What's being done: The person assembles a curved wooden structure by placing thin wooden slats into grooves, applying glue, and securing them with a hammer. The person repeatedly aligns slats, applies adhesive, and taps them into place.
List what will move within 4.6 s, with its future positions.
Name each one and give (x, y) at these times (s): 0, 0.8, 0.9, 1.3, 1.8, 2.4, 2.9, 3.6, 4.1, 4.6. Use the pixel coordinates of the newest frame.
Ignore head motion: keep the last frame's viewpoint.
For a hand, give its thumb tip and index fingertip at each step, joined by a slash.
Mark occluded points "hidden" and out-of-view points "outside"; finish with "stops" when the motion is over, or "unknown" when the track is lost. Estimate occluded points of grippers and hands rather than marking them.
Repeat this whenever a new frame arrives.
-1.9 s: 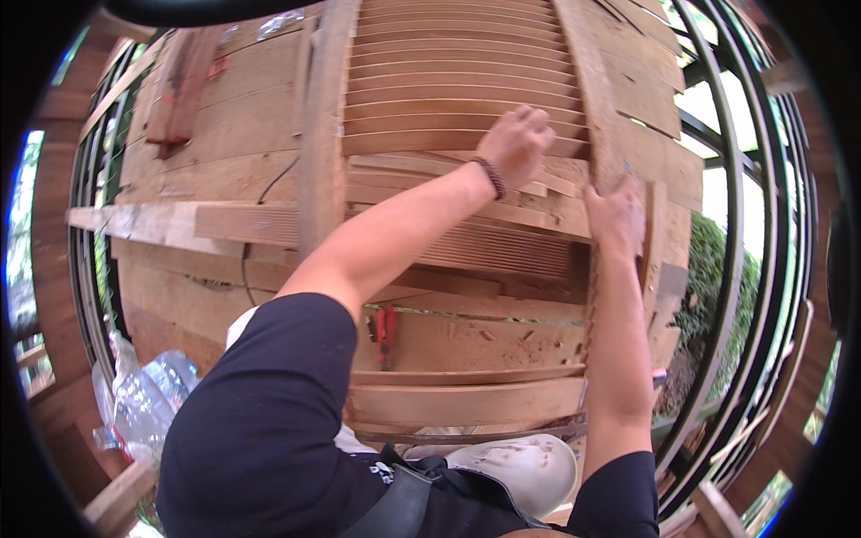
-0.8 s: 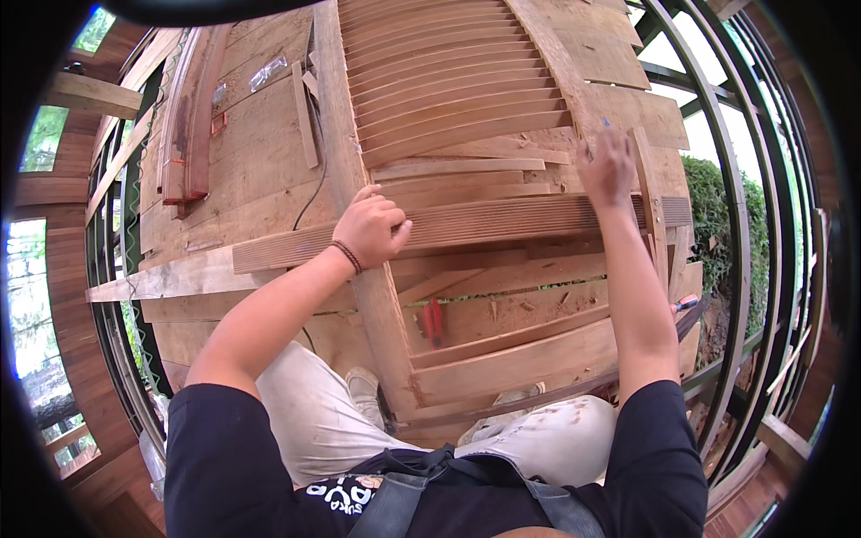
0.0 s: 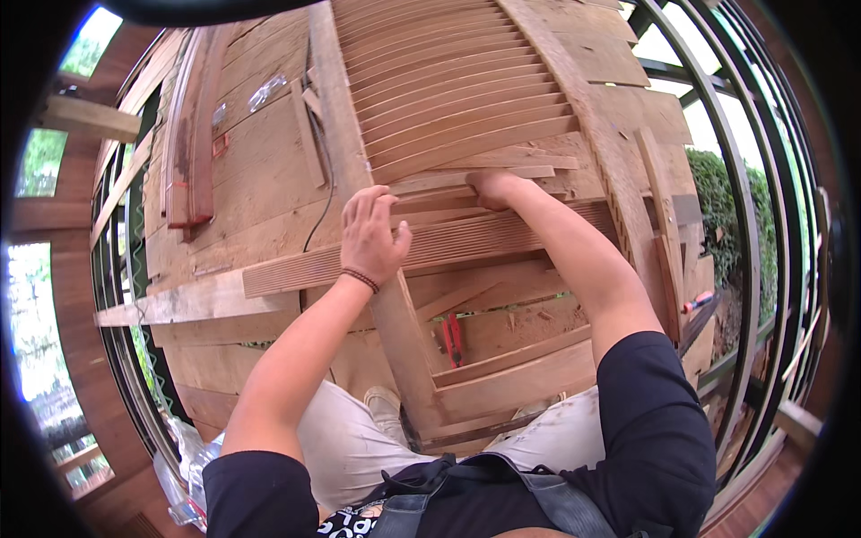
thin wooden slat: (471, 176) (501, 164) (499, 162) (494, 159) (502, 161) (496, 148) (482, 128) (496, 160) stops
left hand: (401, 220)/(394, 197) (349, 184)/(334, 180) (348, 185)/(331, 180) (347, 185)/(329, 182) (342, 185)/(321, 183) (343, 185)/(322, 184) (342, 186)/(320, 185) (346, 184)/(325, 183) stops
right hand: (484, 191)/(477, 189) (492, 160)/(491, 154) (491, 159)/(489, 152) (483, 158)/(484, 150) (473, 161)/(486, 158) (459, 151)/(484, 145) (446, 137)/(470, 125) (451, 167)/(477, 154) stops

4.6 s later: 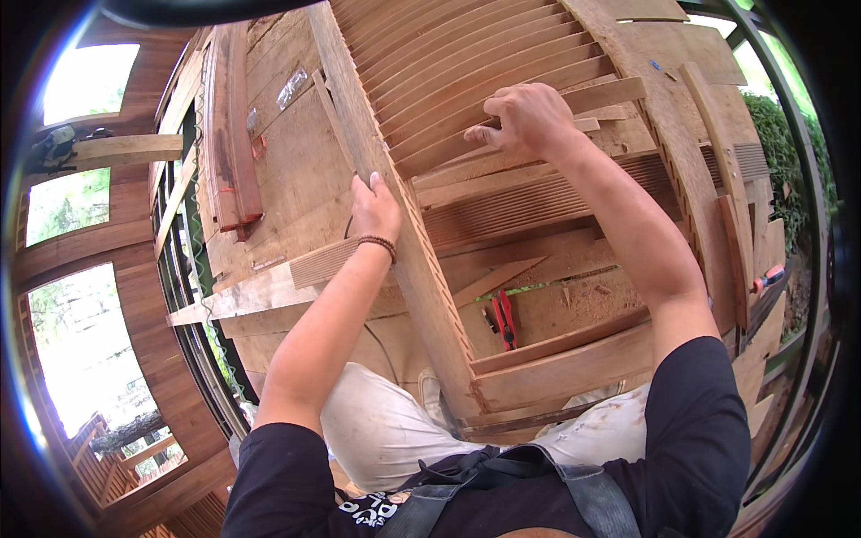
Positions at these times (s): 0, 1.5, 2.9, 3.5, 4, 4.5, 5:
thin wooden slat: (515, 121) (517, 102) (523, 104) (524, 105) (521, 108) (511, 109) (518, 114)
hatchet with black handle: hidden (685, 418) (724, 165) (721, 139) (705, 150) (688, 149) (695, 167)
left hand: (373, 172)/(362, 175) (554, 101)/(540, 56) (557, 106)/(537, 49) (567, 107)/(535, 52) (562, 107)/(534, 52) (524, 65)/(488, 47) (526, 76)/(510, 49)
right hand: (470, 135)/(503, 121) (680, 411)/(693, 421) (685, 148)/(692, 152) (684, 127)/(691, 128) (671, 143)/(678, 141) (663, 157)/(680, 156) (675, 203)/(698, 193)

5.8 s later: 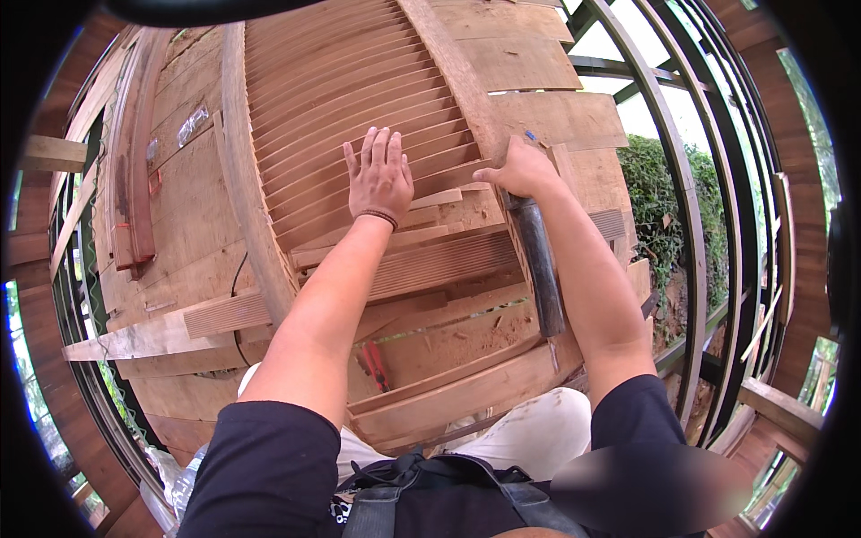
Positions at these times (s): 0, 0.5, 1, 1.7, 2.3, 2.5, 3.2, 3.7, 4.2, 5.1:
thin wooden slat: (386, 198) (388, 201) (391, 195) (391, 201) (390, 201) (391, 201) (386, 195) (386, 181) (386, 167) (384, 191)
hatchet with black handle: (533, 242) (533, 242) (533, 242) (533, 242) (533, 242) (533, 242) (533, 242) (617, 328) (585, 422) (582, 413)
hand saw with wooden handle: (633, 352) (633, 352) (633, 352) (633, 352) (633, 352) (633, 352) (633, 352) (633, 352) (633, 352) (617, 359)
left hand: (403, 159)/(396, 133) (408, 160)/(402, 134) (451, 178)/(435, 156) (458, 182)/(439, 172) (439, 153)/(434, 128) (440, 155)/(437, 129) (432, 150)/(425, 128) (423, 140)/(414, 118) (430, 134)/(418, 120) (440, 138)/(425, 118)
right hand: (480, 179)/(518, 150) (478, 181)/(519, 149) (485, 190)/(524, 140) (482, 181)/(522, 142) (480, 177)/(521, 167) (480, 179)/(522, 167) (482, 214)/(524, 177) (569, 332)/(609, 290) (576, 407)/(585, 411) (541, 399)/(553, 398)

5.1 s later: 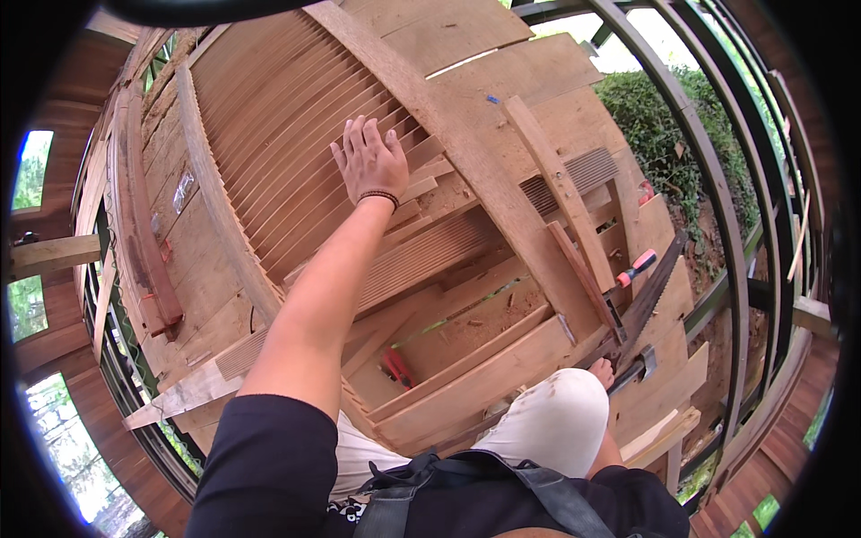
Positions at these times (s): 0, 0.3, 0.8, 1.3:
hand saw with wooden handle: (639, 316) (652, 380) (573, 199) (517, 246)
left hand: (392, 131)/(373, 117) (398, 128)/(386, 123) (415, 124)/(407, 137) (419, 130)/(411, 131)
right hand: (586, 369)/(599, 366) (632, 384)/(634, 379) (587, 330)/(601, 325) (535, 332)/(546, 324)

